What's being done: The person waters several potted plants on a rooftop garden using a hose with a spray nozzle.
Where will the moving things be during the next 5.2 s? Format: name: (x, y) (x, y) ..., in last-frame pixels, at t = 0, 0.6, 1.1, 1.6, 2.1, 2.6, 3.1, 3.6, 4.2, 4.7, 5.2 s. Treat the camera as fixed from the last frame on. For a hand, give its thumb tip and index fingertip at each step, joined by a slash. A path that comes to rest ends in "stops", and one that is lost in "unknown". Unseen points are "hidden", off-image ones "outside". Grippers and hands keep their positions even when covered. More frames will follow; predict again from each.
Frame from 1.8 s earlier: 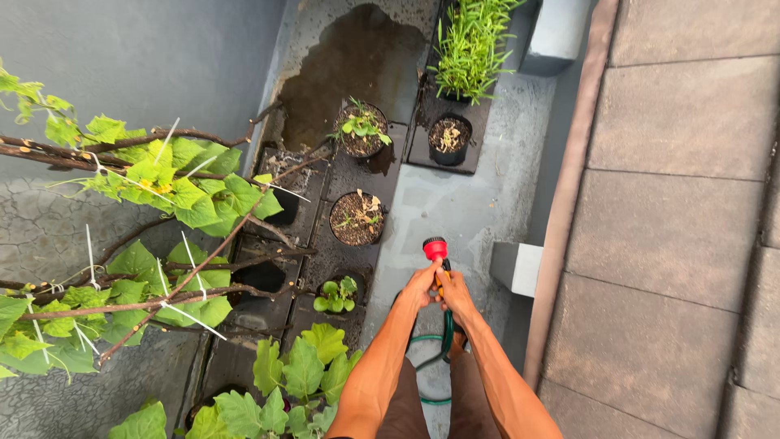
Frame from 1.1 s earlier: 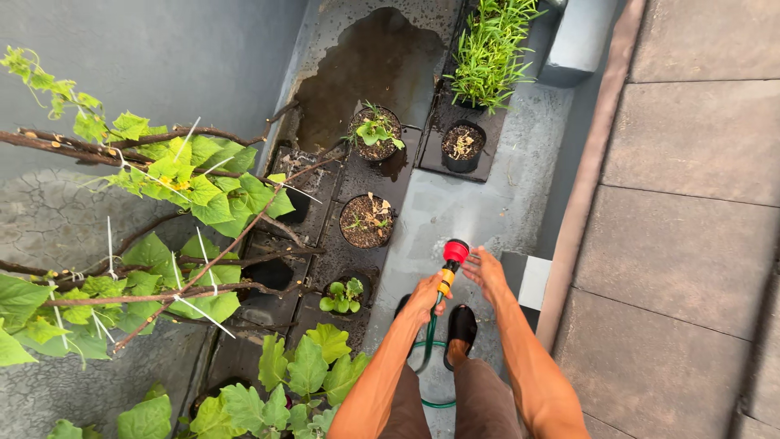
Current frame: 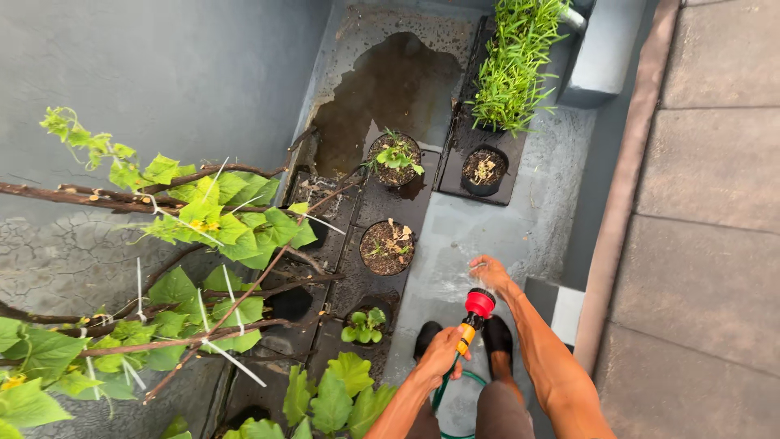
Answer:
red and orange spray nozzle: (474, 318) (522, 282) (489, 280) (491, 373) (511, 381) (498, 402) (496, 348) (503, 305) (487, 266) (480, 283) (476, 283)
green garden hose: (440, 390) (516, 355) (511, 356) (443, 378) (433, 388) (428, 396) (434, 375) (443, 371) (494, 339) (490, 352) (480, 356)
left hand: (459, 327)/(467, 337) (511, 294)/(512, 298) (483, 281)/(484, 288) (482, 377)/(476, 390) (506, 386)/(498, 386) (490, 421)/(489, 421) (491, 358)/(488, 367) (499, 320)/(504, 322) (483, 281)/(489, 281) (476, 286)/(488, 290) (470, 286)/(482, 293)
right hand: (471, 272)/(472, 268) (515, 234)/(512, 246) (497, 244)/(490, 254) (487, 343)/(484, 352) (503, 360)/(499, 369) (495, 381)/(491, 385) (491, 314)/(487, 319) (478, 272)/(488, 281) (485, 249)/(485, 237) (481, 279)/(485, 254) (484, 291)/(482, 280)

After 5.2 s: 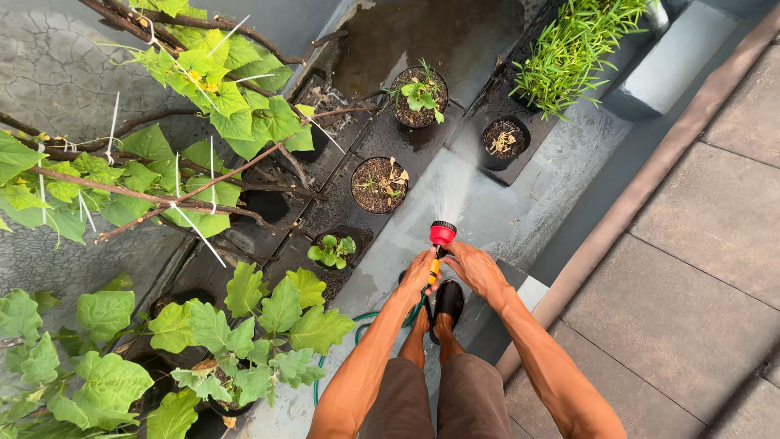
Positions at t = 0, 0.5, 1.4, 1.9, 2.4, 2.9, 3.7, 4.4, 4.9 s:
red and orange spray nozzle: (440, 248) (439, 239) (422, 213) (401, 208) (411, 213) (413, 236) (442, 255) (445, 273) (442, 285)
green garden hose: (414, 315) (371, 316) (427, 306) (437, 315) (442, 317) (447, 322) (452, 322) (434, 327) (428, 332)
left hand: (432, 248)/(441, 259) (423, 246)/(436, 261) (411, 342)/(403, 343) (439, 357)/(430, 357) (440, 357)/(433, 359) (434, 356)/(430, 347) (441, 255)/(450, 258) (443, 268)/(450, 278) (439, 279)/(445, 296)
right hand: (445, 258)/(447, 247) (434, 253)/(432, 259) (431, 214)/(423, 228) (407, 203)/(406, 219) (417, 210)/(416, 224) (417, 235)/(417, 246) (446, 259)/(442, 266) (450, 267)/(454, 279) (450, 280)/(453, 293)

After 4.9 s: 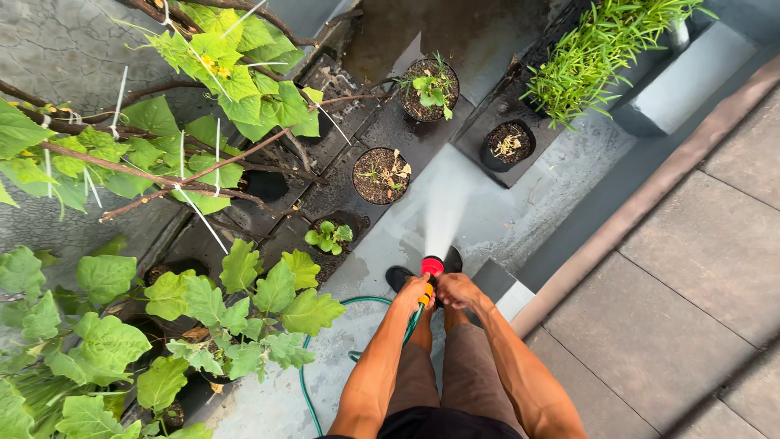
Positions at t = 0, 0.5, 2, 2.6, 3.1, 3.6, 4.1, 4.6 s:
red and orange spray nozzle: (430, 278) (428, 306) (469, 250) (574, 153) (639, 92) (644, 73) (635, 68) (662, 51)
green garden hose: (412, 326) (400, 363) (451, 349) (537, 236) (602, 161) (622, 130) (605, 126) (629, 110)
left hand: (429, 271)/(433, 289) (423, 297)/(431, 315) (451, 209)/(453, 218) (545, 245)/(527, 257) (614, 165)/(579, 182) (652, 124)/(599, 151) (629, 120)/(579, 147) (655, 97)/(599, 129)
right hand: (439, 274)/(441, 287) (436, 241)/(433, 245) (469, 294)/(475, 275) (572, 173)/(569, 172) (642, 102)/(628, 115) (647, 83)/(633, 97) (640, 81)/(628, 92) (665, 67)/(651, 75)

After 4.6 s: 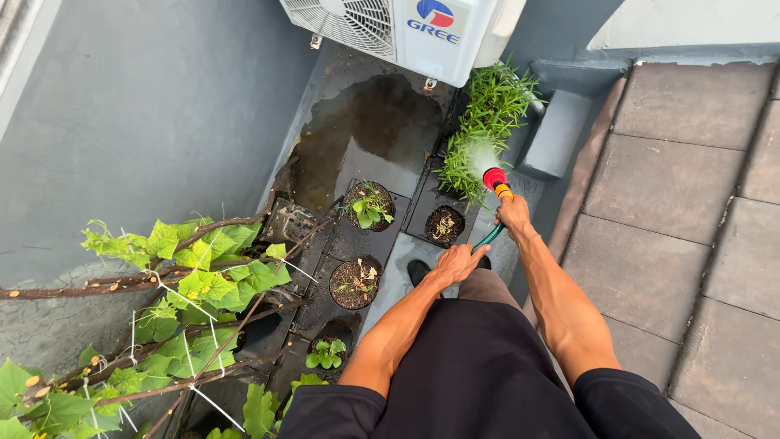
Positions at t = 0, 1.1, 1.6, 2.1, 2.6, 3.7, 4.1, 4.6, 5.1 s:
red and orange spray nozzle: (498, 185) (531, 128) (541, 120) (546, 101) (543, 100) (549, 100) (560, 99) (554, 102) (546, 96)
green garden hose: (487, 239) (540, 179) (549, 172) (549, 157) (545, 158) (550, 161) (560, 160) (560, 161) (554, 156)
left hand: (488, 246)/(468, 265) (554, 177)/(534, 202) (563, 167)/(543, 193) (562, 153)/(542, 178) (561, 152)/(542, 174) (562, 159)/(545, 183) (572, 156)/(554, 180) (573, 158)/(552, 180) (566, 154)/(549, 178)
right hand: (504, 196)/(500, 200) (541, 140)/(543, 142) (549, 129)/(550, 133) (554, 111)/(557, 113) (550, 112)/(554, 112) (557, 111)/(559, 111) (566, 115)/(569, 115) (565, 115)/(567, 115) (557, 109)/(559, 110)

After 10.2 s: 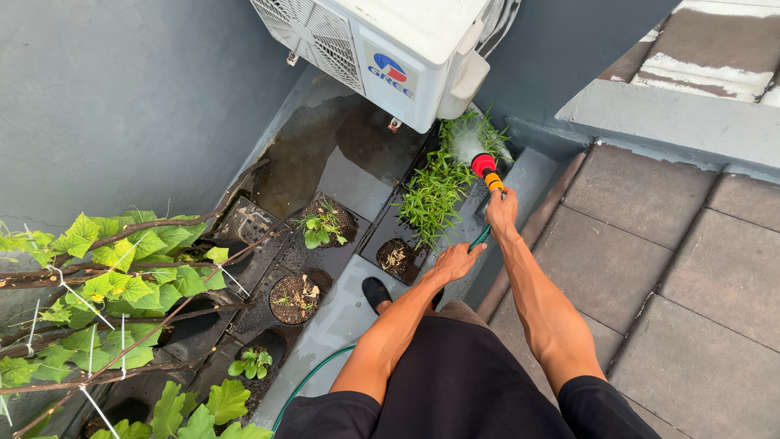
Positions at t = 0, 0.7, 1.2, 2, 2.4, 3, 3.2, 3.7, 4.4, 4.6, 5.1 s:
red and orange spray nozzle: (487, 172) (498, 180) (491, 190) (464, 207) (463, 215) (460, 232) (458, 230) (454, 233) (429, 255) (419, 266) (406, 287)
green garden hose: (480, 239) (484, 244) (482, 251) (462, 266) (455, 277) (448, 294) (445, 293) (446, 297) (417, 321) (397, 335) (369, 359)
left hand: (485, 245)/(469, 259) (488, 250)/(471, 265) (485, 259)/(468, 267) (464, 275)/(449, 288) (456, 286)/(441, 294) (445, 306)/(432, 311) (444, 304)/(430, 311) (448, 309)/(433, 317) (414, 338)/(399, 349) (391, 352)/(377, 363) (349, 385)/(337, 389)
right hand: (495, 189)/(500, 188) (502, 196)/(508, 196) (497, 204)/(503, 204) (474, 219)/(478, 220) (471, 228)/(475, 227) (468, 245)/(473, 246) (465, 243)/(469, 243) (463, 248)/(466, 247) (434, 269)/(437, 266) (422, 283)/(427, 281) (409, 305)/(414, 302)

